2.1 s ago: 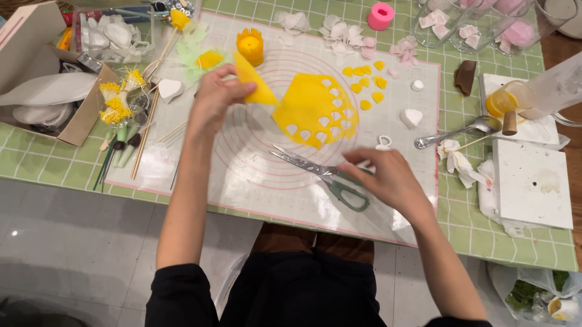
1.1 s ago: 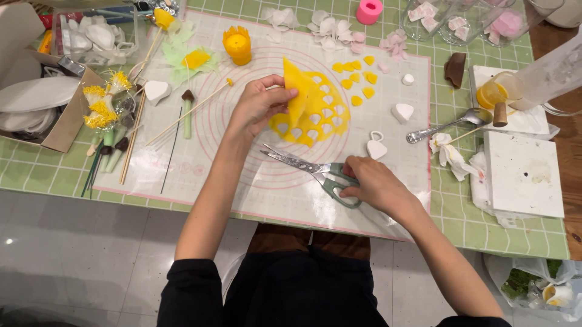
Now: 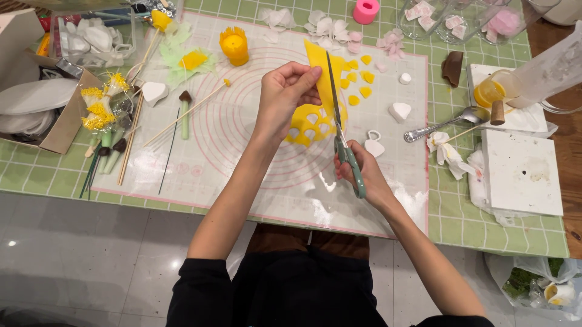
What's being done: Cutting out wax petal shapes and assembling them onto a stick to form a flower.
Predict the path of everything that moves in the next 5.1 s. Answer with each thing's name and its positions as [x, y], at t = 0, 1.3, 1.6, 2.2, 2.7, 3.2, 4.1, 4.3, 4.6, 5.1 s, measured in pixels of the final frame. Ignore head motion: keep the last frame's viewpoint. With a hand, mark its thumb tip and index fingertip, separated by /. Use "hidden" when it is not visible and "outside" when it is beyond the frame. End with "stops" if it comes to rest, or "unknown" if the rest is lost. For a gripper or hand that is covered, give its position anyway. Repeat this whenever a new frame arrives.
green-handled scissors: [340, 136] [309, 146] [289, 146] [287, 176] [295, 173] stops
wooden stick with yellow wax tip: [186, 113] [186, 113] [186, 113] [203, 95] [263, 121] [331, 151] [361, 124] [355, 132] [351, 139] [347, 134]
long yellow wax piece: [325, 77] [274, 101] [257, 108] [221, 126] stops
tapered yellow wax strip: hidden hidden hidden [220, 158] [220, 158] [256, 164] [347, 40] [354, 60] [329, 56] [324, 50]
left hand: [315, 70]/[317, 75] [268, 82]/[271, 90] [252, 96]/[255, 101] [204, 98]/[197, 94] [285, 115]/[282, 111] [258, 173]/[267, 157] [351, 81]/[346, 70] [343, 92]/[346, 82] [337, 92]/[331, 70] [337, 93]/[329, 70]
right hand: [340, 164]/[338, 160] [307, 158]/[314, 172] [284, 159]/[292, 171] [297, 201]/[321, 184] [313, 135]/[306, 125] [351, 97]/[340, 105] [368, 73]/[363, 65] [357, 87]/[352, 79] [349, 97]/[346, 82] [357, 91]/[342, 83]

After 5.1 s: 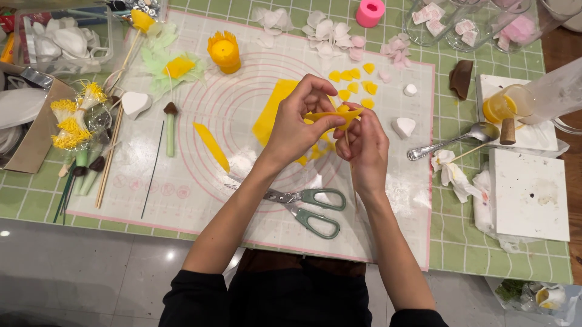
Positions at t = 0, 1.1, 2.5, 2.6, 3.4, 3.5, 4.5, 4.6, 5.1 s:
wooden stick with yellow wax tip: [351, 168] [353, 181] [351, 182] [350, 182] [350, 182] [350, 182] [354, 172] [356, 168] [372, 174]
tapered yellow wax strip: [335, 115] [349, 124] [352, 121] [352, 121] [350, 120] [350, 120] [350, 113] [353, 113] [364, 123]
left hand: [341, 120]/[332, 95] [346, 127]/[341, 118] [346, 130]/[343, 125] [346, 130]/[342, 125] [345, 123]/[353, 113] [344, 122]/[352, 114] [339, 117]/[338, 105] [340, 118]/[337, 113] [350, 128]/[346, 124]
right hand: [363, 118]/[347, 107] [366, 126]/[358, 108] [364, 129]/[362, 117] [365, 128]/[363, 123] [357, 129]/[354, 129] [355, 130]/[354, 127] [356, 121]/[356, 100] [362, 118]/[360, 93] [376, 114]/[356, 101]

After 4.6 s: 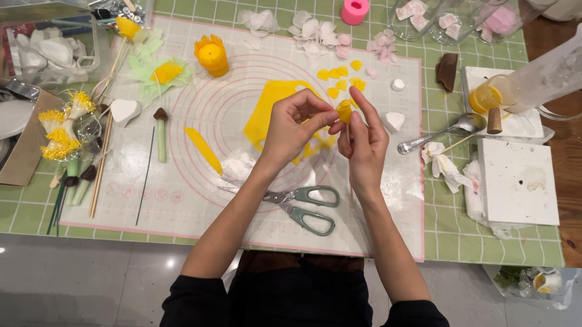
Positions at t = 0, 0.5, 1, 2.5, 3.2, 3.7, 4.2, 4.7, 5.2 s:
green-handled scissors: [287, 198] [287, 198] [287, 198] [287, 198] [286, 194] [289, 203] [263, 190] [266, 176] [266, 179]
wooden stick with yellow wax tip: [349, 163] [350, 162] [353, 160] [320, 173] [328, 171] stops
long yellow wax piece: [204, 150] [204, 150] [204, 150] [206, 153] [225, 133] [217, 123] [215, 149] [197, 156] [286, 96]
tapered yellow wax strip: [345, 111] [347, 116] [349, 120] [240, 103] stops
left hand: [333, 117]/[330, 111] [343, 126]/[339, 122] [340, 130]/[335, 129] [194, 157]/[195, 144] [214, 137]/[222, 139] [199, 131]/[208, 134] [205, 142]/[214, 147] [196, 146]/[201, 150] [295, 106]/[298, 94]
right hand: [354, 115]/[351, 91] [368, 111]/[347, 99] [364, 114]/[345, 103] [283, 156]/[280, 159] [303, 220]/[308, 196] [308, 220]/[301, 224] [269, 216]/[276, 228] [275, 207]/[293, 196] [357, 161]/[360, 154]

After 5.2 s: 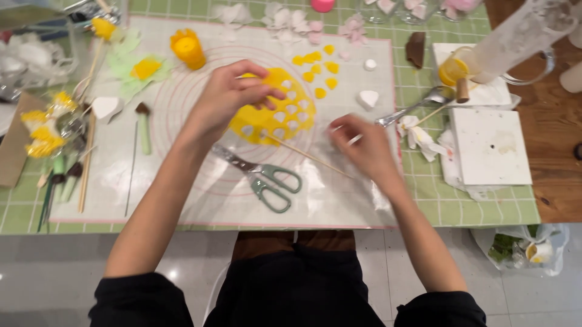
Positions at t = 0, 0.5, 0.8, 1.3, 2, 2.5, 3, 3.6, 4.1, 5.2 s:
long yellow wax piece: [259, 80] [481, 50] [469, 67] [459, 74] [458, 76] [482, 37] [477, 58] [460, 75] [454, 75] [472, 61]
left hand: [266, 86]/[269, 76] [470, 47]/[477, 41] [471, 46]/[479, 45] [459, 52]/[465, 52] [458, 54]/[466, 53] [473, 36]/[471, 34] [478, 47]/[481, 44] [455, 55]/[464, 52] [451, 57]/[455, 50] [469, 51]/[472, 50]
right hand: [331, 135]/[334, 129] [405, 104]/[402, 102] [396, 110]/[394, 104] [394, 114]/[393, 112] [393, 117]/[394, 117] [397, 107]/[396, 105] [396, 110]/[395, 107] [389, 120]/[393, 121] [390, 117]/[393, 119] [396, 110]/[396, 106]

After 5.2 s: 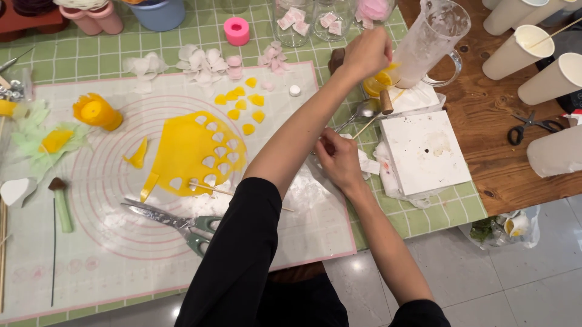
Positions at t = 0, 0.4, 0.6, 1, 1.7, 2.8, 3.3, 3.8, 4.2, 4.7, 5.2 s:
wooden stick with yellow wax tip: [229, 193] [229, 193] [228, 196] [223, 204] [240, 192] [208, 177] [215, 178] [220, 187] [225, 194] [222, 199] [225, 200]
long yellow wax piece: [389, 70] [383, 38] [339, 42] [165, 126] [142, 112] [167, 146] [176, 152] [172, 161] [180, 162] [179, 166] [186, 165]
left hand: [384, 60]/[386, 59] [376, 43]/[375, 42] [330, 46]/[334, 45] [159, 132]/[162, 126] [133, 122]/[135, 109] [158, 159]/[156, 159] [165, 166]/[161, 164] [162, 175]/[147, 155] [166, 179]/[152, 155] [158, 178]/[152, 170] [161, 175]/[157, 168]
right hand: [315, 140]/[315, 135] [275, 181]/[272, 172] [228, 220]/[230, 208] [201, 243]/[210, 229] [193, 186]/[200, 182] [187, 149]/[179, 125] [196, 153]/[194, 161] [197, 160]/[201, 150] [204, 170]/[199, 151] [202, 169]/[188, 159] [209, 163]/[194, 160]

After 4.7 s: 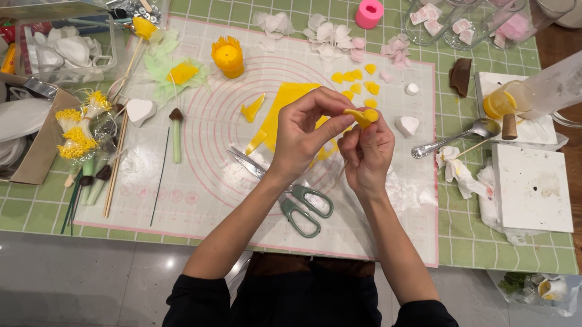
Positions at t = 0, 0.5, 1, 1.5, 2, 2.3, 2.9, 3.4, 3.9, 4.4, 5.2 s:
long yellow wax piece: [360, 117] [363, 118] [361, 117] [357, 128] [355, 131] [355, 117] [358, 124] [358, 124] [357, 129] [360, 127] [364, 123]
left hand: [348, 122]/[346, 113] [348, 121]/[346, 113] [350, 124]/[350, 104] [351, 134]/[357, 125] [350, 146]/[357, 140] [353, 132]/[354, 122] [346, 127]/[358, 119] [352, 129]/[362, 104] [358, 129]/[365, 119] [357, 129]/[365, 121] [358, 134]/[361, 120]
right hand: [376, 126]/[355, 114] [379, 123]/[358, 117] [375, 126]/[359, 115] [371, 140]/[349, 134] [369, 137]/[341, 136] [366, 130]/[356, 125] [370, 133]/[355, 135] [368, 131]/[352, 132] [368, 137]/[359, 127] [360, 134]/[358, 135] [367, 134]/[372, 113]

